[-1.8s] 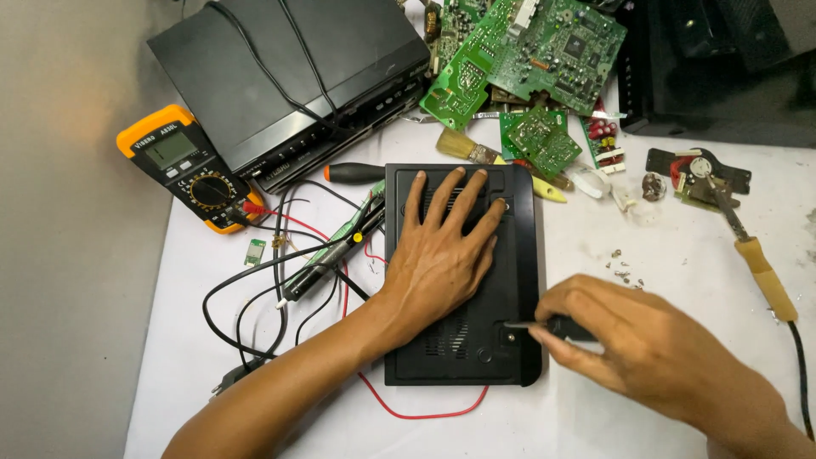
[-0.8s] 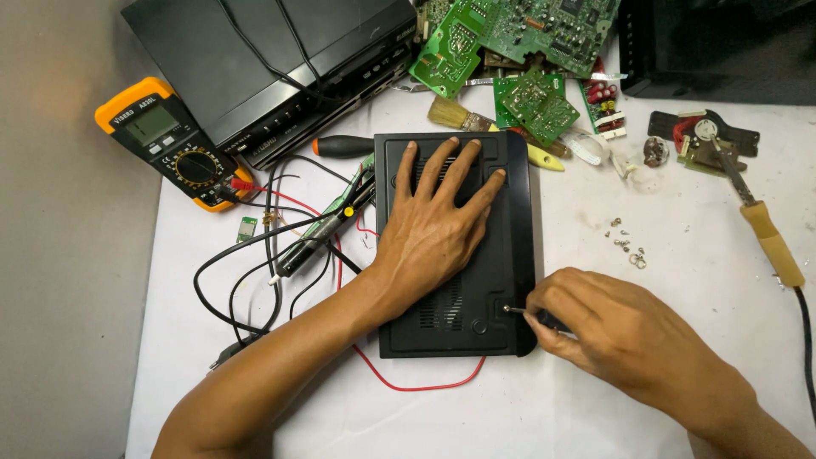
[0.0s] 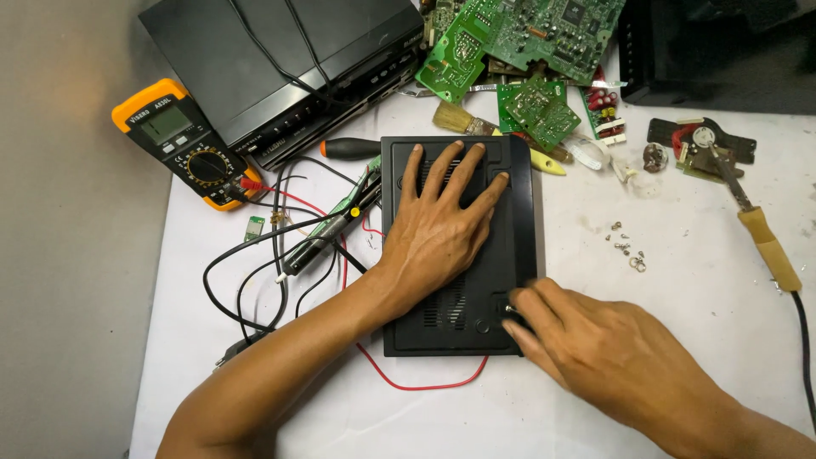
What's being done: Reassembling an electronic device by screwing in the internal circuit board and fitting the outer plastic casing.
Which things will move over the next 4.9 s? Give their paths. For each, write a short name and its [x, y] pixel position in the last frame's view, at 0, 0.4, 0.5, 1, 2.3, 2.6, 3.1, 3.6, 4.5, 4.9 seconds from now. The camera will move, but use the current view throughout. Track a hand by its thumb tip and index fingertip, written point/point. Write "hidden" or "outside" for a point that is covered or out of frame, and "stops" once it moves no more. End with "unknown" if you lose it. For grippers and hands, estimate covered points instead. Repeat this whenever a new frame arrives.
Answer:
black plastic device casing: [460, 247] [461, 248] [460, 248] [461, 249] [460, 254] [459, 254] [462, 256] [469, 258] [495, 253] [533, 190]
black-handled screwdriver: [516, 309] [516, 310] [516, 311] hidden hidden hidden hidden [646, 318] [642, 354] [642, 354]
left hand: [489, 209]/[504, 176] [489, 210]/[505, 176] [489, 210]/[505, 176] [488, 211]/[506, 177] [486, 211]/[509, 182] [487, 213]/[509, 183] [487, 214]/[509, 183] [488, 214]/[499, 168] [440, 302]/[392, 216] [444, 298]/[363, 197]
right hand: [513, 336]/[527, 313] [531, 337]/[532, 333] [517, 328]/[544, 330] [544, 337]/[526, 332] [513, 336]/[523, 329] [508, 339]/[515, 319] [506, 339]/[532, 330] [620, 312]/[615, 296] [557, 264]/[563, 219] [621, 271]/[706, 227]

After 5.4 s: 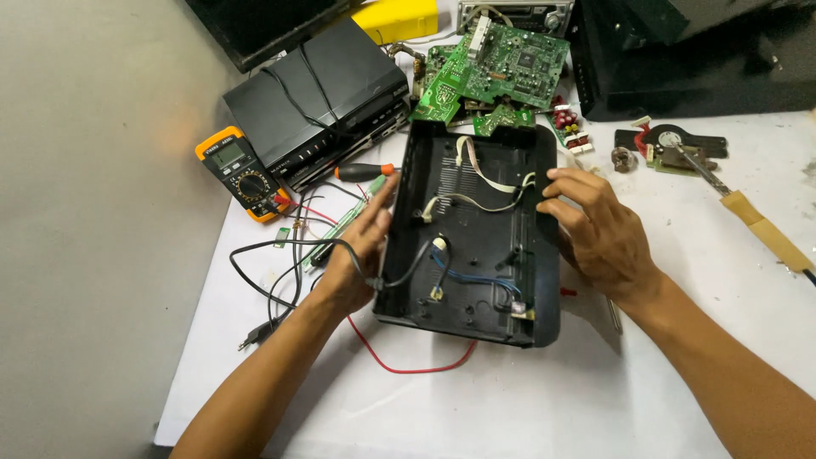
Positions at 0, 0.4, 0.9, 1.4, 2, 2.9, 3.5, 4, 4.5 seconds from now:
black plastic device casing: [469, 233] [487, 241] [495, 254] [499, 274] [552, 256] [539, 283] [497, 305] [487, 265] [480, 265]
red multimeter test lead: [412, 371] [412, 371] [412, 371] [412, 371] [412, 371] [370, 281] [372, 279] [332, 259] [332, 259]
left hand: [368, 210]/[387, 173] [421, 253]/[418, 207] [414, 260]/[429, 224] [368, 334]/[461, 417] [436, 300]/[446, 271] [274, 215]/[281, 208] [323, 222]/[336, 203] [448, 319]/[461, 298] unknown
right hand: [547, 207]/[539, 199] [568, 209]/[546, 182] [541, 234]/[553, 176] [532, 241]/[538, 186] [583, 205]/[591, 162] [566, 235]/[567, 191] [492, 242]/[473, 219] [459, 211]/[443, 196] [502, 176]/[493, 159]

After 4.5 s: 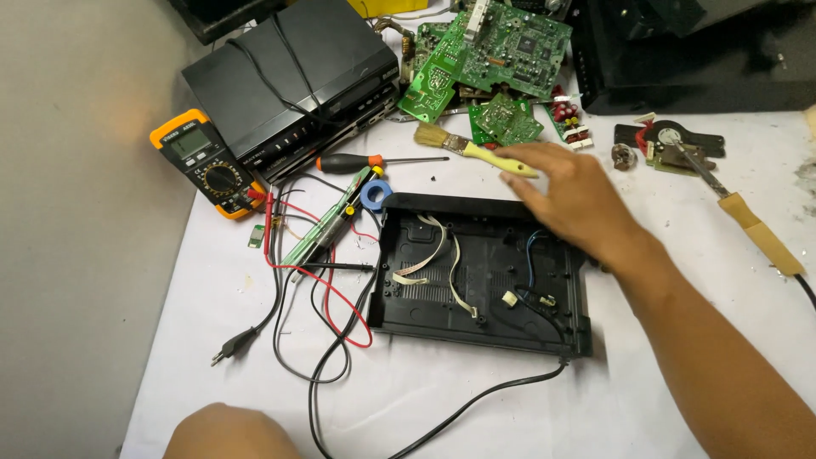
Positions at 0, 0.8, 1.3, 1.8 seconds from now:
black plastic device casing: [482, 273] [490, 265] [490, 257] [492, 255]
brown and green power circuit board: [509, 120] [524, 108] [604, 151] [606, 229]
right hand: [509, 178]/[500, 158] [515, 132]/[538, 92] [651, 156]/[583, 151] [651, 219]/[586, 219]

